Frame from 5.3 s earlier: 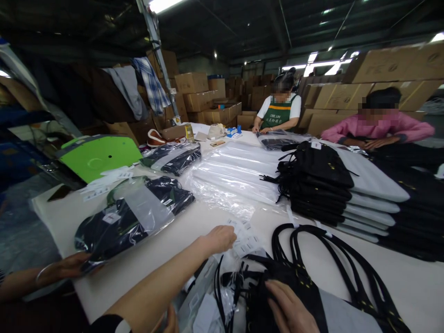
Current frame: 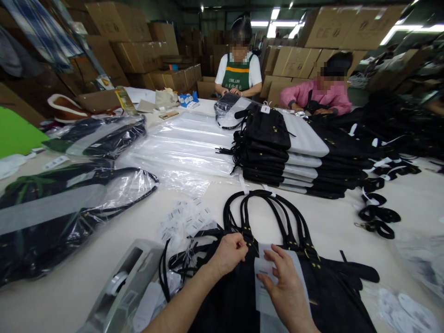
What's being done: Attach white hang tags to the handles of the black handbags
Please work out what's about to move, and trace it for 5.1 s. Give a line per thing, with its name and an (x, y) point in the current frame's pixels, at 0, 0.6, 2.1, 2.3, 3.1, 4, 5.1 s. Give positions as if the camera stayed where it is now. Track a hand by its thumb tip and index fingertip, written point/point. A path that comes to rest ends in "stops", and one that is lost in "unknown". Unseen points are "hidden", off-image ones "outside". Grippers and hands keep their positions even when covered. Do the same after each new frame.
rectangular grey-white hang tag: (265, 277) (259, 280) (253, 283) stops
left hand: (245, 249)/(245, 251) (241, 247)/(239, 249) (243, 257)/(248, 257) (245, 256)/(252, 259) (242, 249)/(244, 245) (244, 249)/(251, 256) (243, 250)/(248, 259)
right hand: (266, 270)/(263, 251) (255, 298)/(241, 268) (252, 253)/(249, 255) (251, 251)/(250, 254) (253, 247)/(251, 253) stops

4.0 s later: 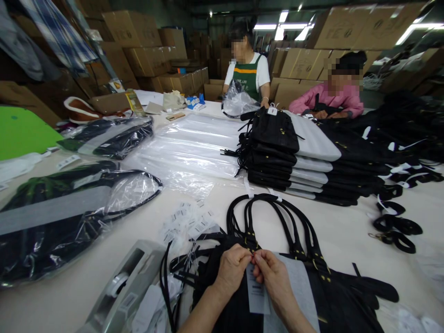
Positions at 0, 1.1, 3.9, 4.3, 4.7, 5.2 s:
white barcode hang tag in clear sleeve: hidden hidden outside outside (329, 316) (302, 309)
right hand: (254, 251)/(254, 260) (254, 252)/(253, 261) (430, 325)/(426, 313) outside (319, 275)/(317, 279) (290, 267)/(292, 273)

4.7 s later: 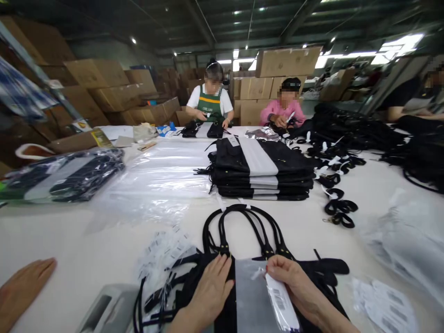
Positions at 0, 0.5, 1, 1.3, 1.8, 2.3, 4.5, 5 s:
white barcode hang tag in clear sleeve: (280, 302) (261, 303) (271, 326) (264, 313) (260, 308) (258, 297) (259, 291) (243, 290)
left hand: (226, 280)/(232, 258) (240, 269)/(242, 273) (220, 260)/(225, 269) (224, 263)/(228, 270) (223, 264)/(226, 272) (219, 247)/(218, 250) (189, 176)/(198, 178) (216, 248)/(214, 253)
right hand: (269, 267)/(272, 272) (248, 267)/(255, 273) (259, 304)/(250, 293) (245, 292)/(237, 277) (234, 271)/(234, 276) (239, 263)/(243, 274) (231, 253)/(231, 260) (227, 259)/(226, 255)

